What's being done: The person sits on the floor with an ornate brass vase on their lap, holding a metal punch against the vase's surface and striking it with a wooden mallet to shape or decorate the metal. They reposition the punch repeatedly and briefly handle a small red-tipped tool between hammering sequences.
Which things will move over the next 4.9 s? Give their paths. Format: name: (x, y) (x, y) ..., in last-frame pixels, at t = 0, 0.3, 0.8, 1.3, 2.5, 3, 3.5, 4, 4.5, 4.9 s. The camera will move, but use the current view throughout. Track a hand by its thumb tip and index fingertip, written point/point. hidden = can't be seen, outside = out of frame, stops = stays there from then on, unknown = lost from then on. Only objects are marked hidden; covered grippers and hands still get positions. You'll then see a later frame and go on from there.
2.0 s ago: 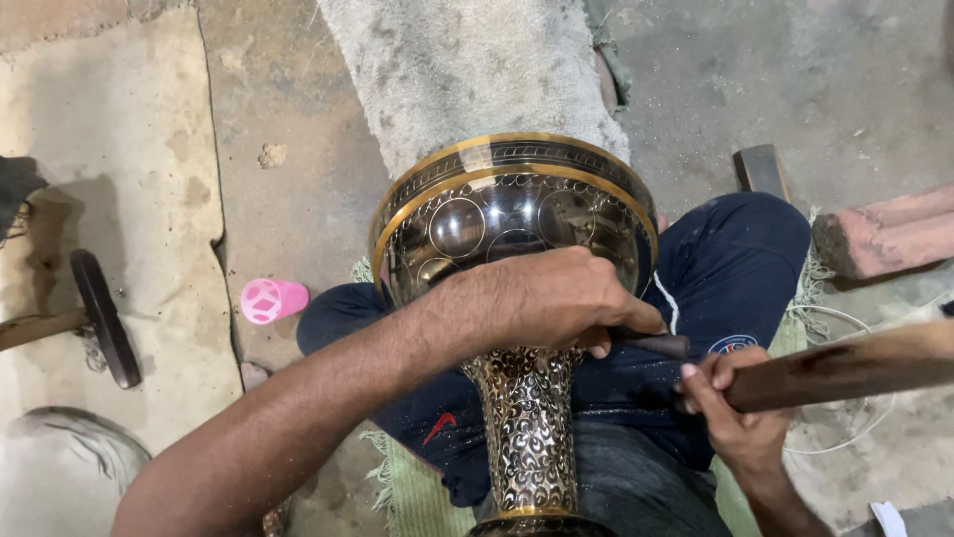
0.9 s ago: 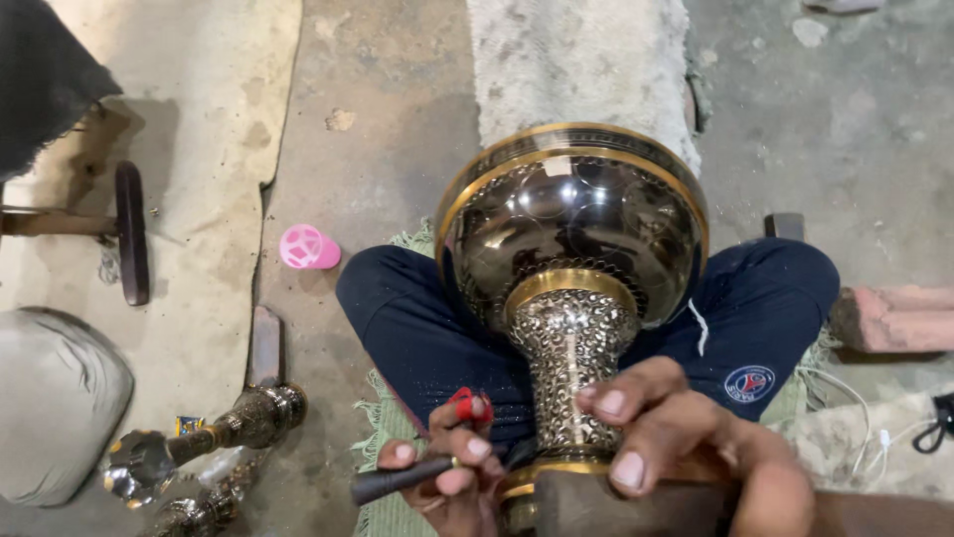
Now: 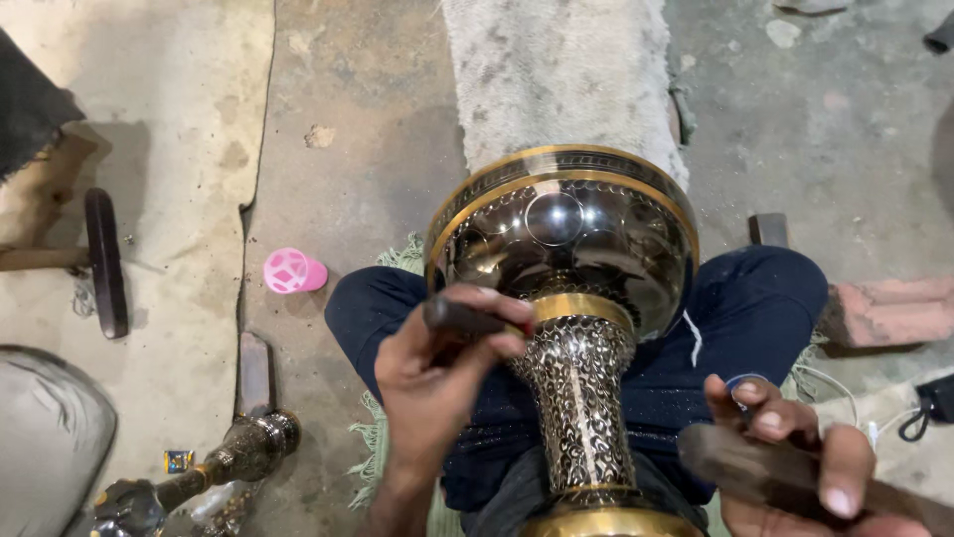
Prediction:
dark metal punch: (470, 319) (467, 328) (532, 299) (544, 307) hidden hidden (560, 292) (556, 297) (568, 290) (565, 302)
flat wooden mallet stick: (812, 485) (812, 452) (806, 182) (675, 233) (617, 285) (655, 271) (698, 241) (674, 255) (668, 248) (651, 266)
left hand: (499, 341)/(480, 300) (493, 340)/(479, 302) (543, 327)/(546, 287) (556, 330)/(554, 282) (537, 328)/(548, 308) (536, 328)/(543, 294) (550, 319)/(564, 273) (561, 323)/(570, 292) (549, 324)/(567, 269) (551, 325)/(565, 281)
right hand: (891, 523)/(825, 505) (907, 480)/(814, 461) (780, 312)/(790, 263) (782, 270)/(694, 205) (709, 301)/(646, 235) (754, 301)/(690, 237) (807, 270)/(734, 194) (788, 303)/(715, 212) (770, 306)/(706, 219) (762, 299)/(709, 216)

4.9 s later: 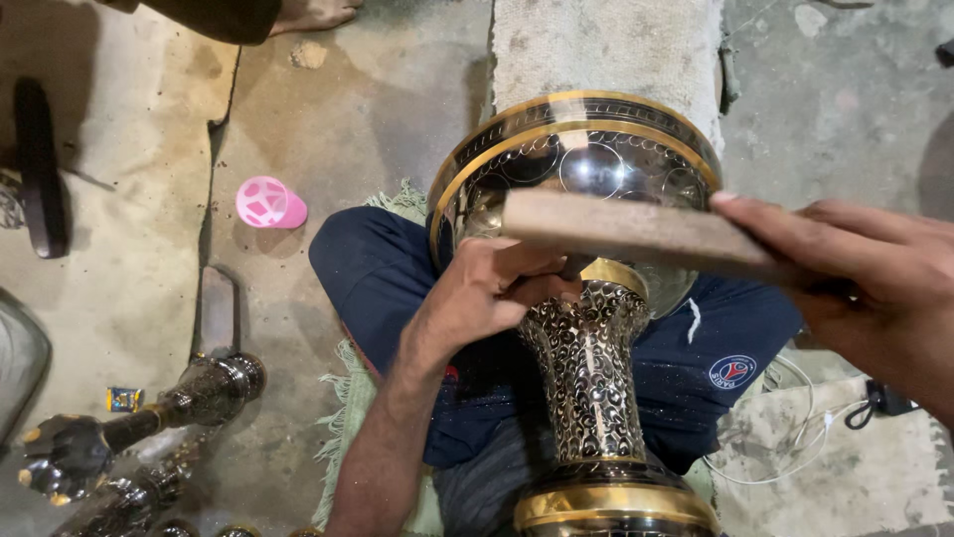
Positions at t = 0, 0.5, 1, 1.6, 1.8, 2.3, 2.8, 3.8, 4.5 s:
dark metal punch: (574, 267) (578, 262) (570, 265) (560, 269) (557, 267) (557, 257) (553, 261) (546, 271) (558, 268)
flat wooden mallet stick: (668, 239) (674, 217) (660, 252) (664, 245) (653, 242) (686, 196) (649, 256) (640, 252) (668, 243)
left hand: (555, 289)/(579, 245) (560, 291)/(579, 249) (552, 289)/(573, 262) (550, 286)/(572, 256) (540, 282)/(566, 241) (532, 285)/(559, 230) (521, 291)/(548, 260) (532, 291)/(555, 266) (552, 287)/(573, 256)
right hand: (775, 283)/(741, 192) (756, 269)/(711, 210) (760, 274)/(732, 198) (777, 286)/(762, 231) (767, 280)/(734, 216) (743, 296)/(734, 201) (750, 299)/(723, 216) (747, 284)/(716, 223) (752, 324)/(733, 229)

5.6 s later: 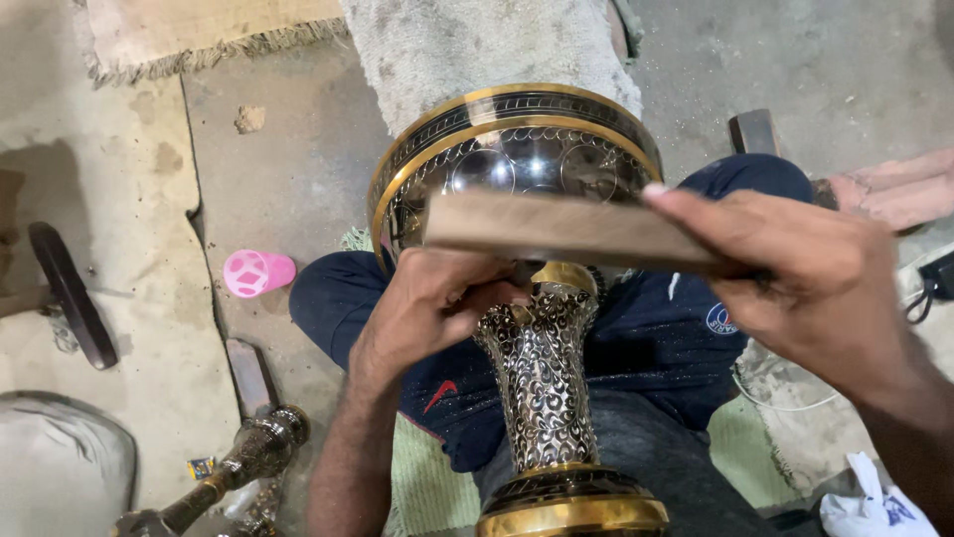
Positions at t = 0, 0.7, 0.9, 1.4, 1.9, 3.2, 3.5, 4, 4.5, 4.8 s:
dark metal punch: (523, 272) (528, 264) (530, 262) (526, 266) (552, 258) hidden (559, 260) (585, 254) (577, 265) (597, 265)
flat wooden mallet stick: (596, 236) (606, 257) (655, 195) (641, 238) (715, 180) (647, 247) (713, 230) (676, 216) (672, 255) (681, 226)
left hand: (515, 296)/(525, 257) (515, 293)/(525, 274) (522, 291)/(538, 238) (518, 282)/(532, 260) (539, 288)/(558, 229) (542, 294)/(563, 253) (537, 291)/(562, 244) (558, 290)/(594, 238) (558, 288)/(588, 248) (581, 287)/(615, 244)
right hand: (697, 260)/(669, 196) (713, 257)/(671, 215) (759, 252)/(707, 184) (750, 275)/(710, 212) (705, 278)/(698, 209) (738, 277)/(717, 207) (749, 278)/(717, 218) (746, 270)/(733, 201) (737, 277)/(731, 232) (706, 319)/(717, 238)

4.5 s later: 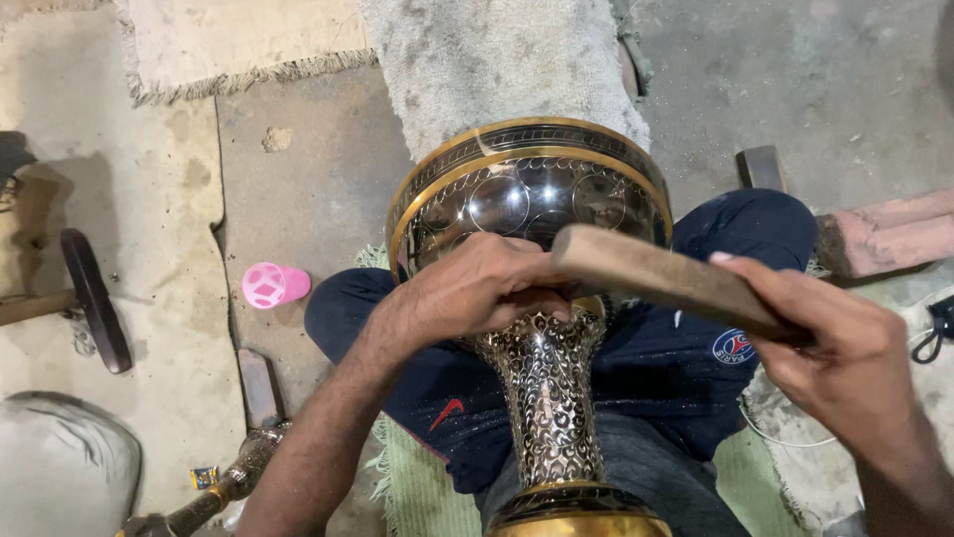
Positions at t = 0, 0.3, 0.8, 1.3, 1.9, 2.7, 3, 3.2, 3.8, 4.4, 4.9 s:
dark metal punch: (584, 289) (603, 290) (605, 285) (600, 294) (598, 297) (612, 287) (604, 284) (610, 288) (389, 385) (437, 506) (436, 525)
flat wooden mallet stick: (678, 283) (688, 255) (805, 245) (690, 284) (694, 290) (817, 250) (873, 278) (725, 285) (815, 372) (649, 442) (691, 482)
left hand: (566, 311)/(595, 273) (588, 311)/(622, 271) (581, 317)/(606, 269) (571, 310)/(607, 280) (564, 310)/(608, 283) (579, 310)/(614, 275) (574, 316)/(614, 261) (581, 315)/(620, 266) (438, 355)/(408, 349) (482, 488)/(454, 481) (508, 423)/(462, 488)
right hand: (742, 307)/(736, 263) (711, 348)/(723, 268) (713, 350)/(729, 283) (718, 345)/(739, 276) (727, 341)/(744, 276) (730, 333)/(742, 270) (756, 317)/(801, 273) (745, 341)/(760, 279) (879, 449)/(852, 401) outside (778, 532)/(762, 531)

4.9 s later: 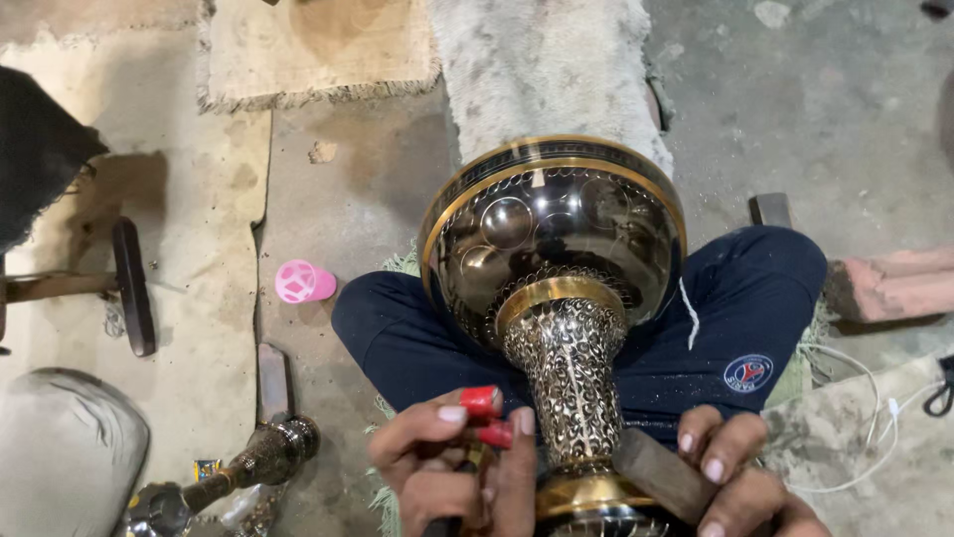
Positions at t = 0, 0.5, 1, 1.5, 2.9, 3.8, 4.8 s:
dark metal punch: (455, 500) (420, 321) (454, 449) (486, 470) (553, 280) (557, 284) (550, 301)
flat wooden mallet stick: (701, 500) (794, 384) (790, 397) (688, 425) (719, 224) (681, 223) (664, 260)
left hand: (529, 411)/(482, 467) (443, 312)/(434, 297) (488, 433)/(469, 409) (533, 447)/(508, 433) (553, 311)/(556, 256) (555, 314)/(554, 258) (545, 317)/(554, 278)
right hand: outside (793, 388)/(752, 385) (856, 410)/(819, 392) (777, 438)/(741, 412) (763, 290)/(775, 228) (777, 242)/(767, 215) (780, 272)/(748, 233)

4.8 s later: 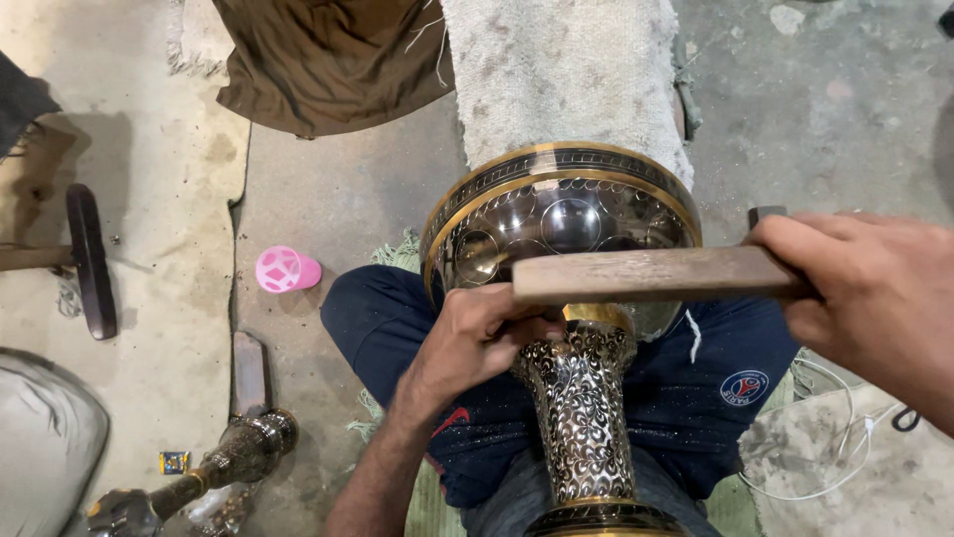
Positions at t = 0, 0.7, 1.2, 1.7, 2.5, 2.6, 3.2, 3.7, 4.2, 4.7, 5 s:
dark metal punch: (553, 312) (557, 302) (560, 295) (563, 300) (562, 313) (571, 300) (570, 298) (570, 297) (583, 292) (583, 300) (590, 296)
flat wooden mallet stick: (671, 274) (665, 291) (766, 219) (681, 247) (660, 287) (716, 257) (687, 288) (696, 265) (690, 250) (667, 285) (710, 252)
left hand: (546, 327)/(560, 289) (525, 323)/(555, 283) (542, 315)/(571, 269) (558, 322)/(574, 283) (557, 321)/(579, 288) (554, 324)/(578, 284) (553, 327)/(578, 298) (560, 325)/(584, 285) (575, 329)/(599, 283) (574, 330)/(596, 272) (561, 327)/(596, 271)
right hand: (788, 297)/(760, 255) (788, 297)/(764, 256) (790, 283)/(787, 242) (782, 297)/(783, 277) (770, 321)/(759, 287) (771, 315)/(758, 280) (778, 324)/(767, 285) (788, 314)/(780, 277) (762, 320)/(752, 265) (734, 351)/(732, 250) (730, 347)/(728, 265)

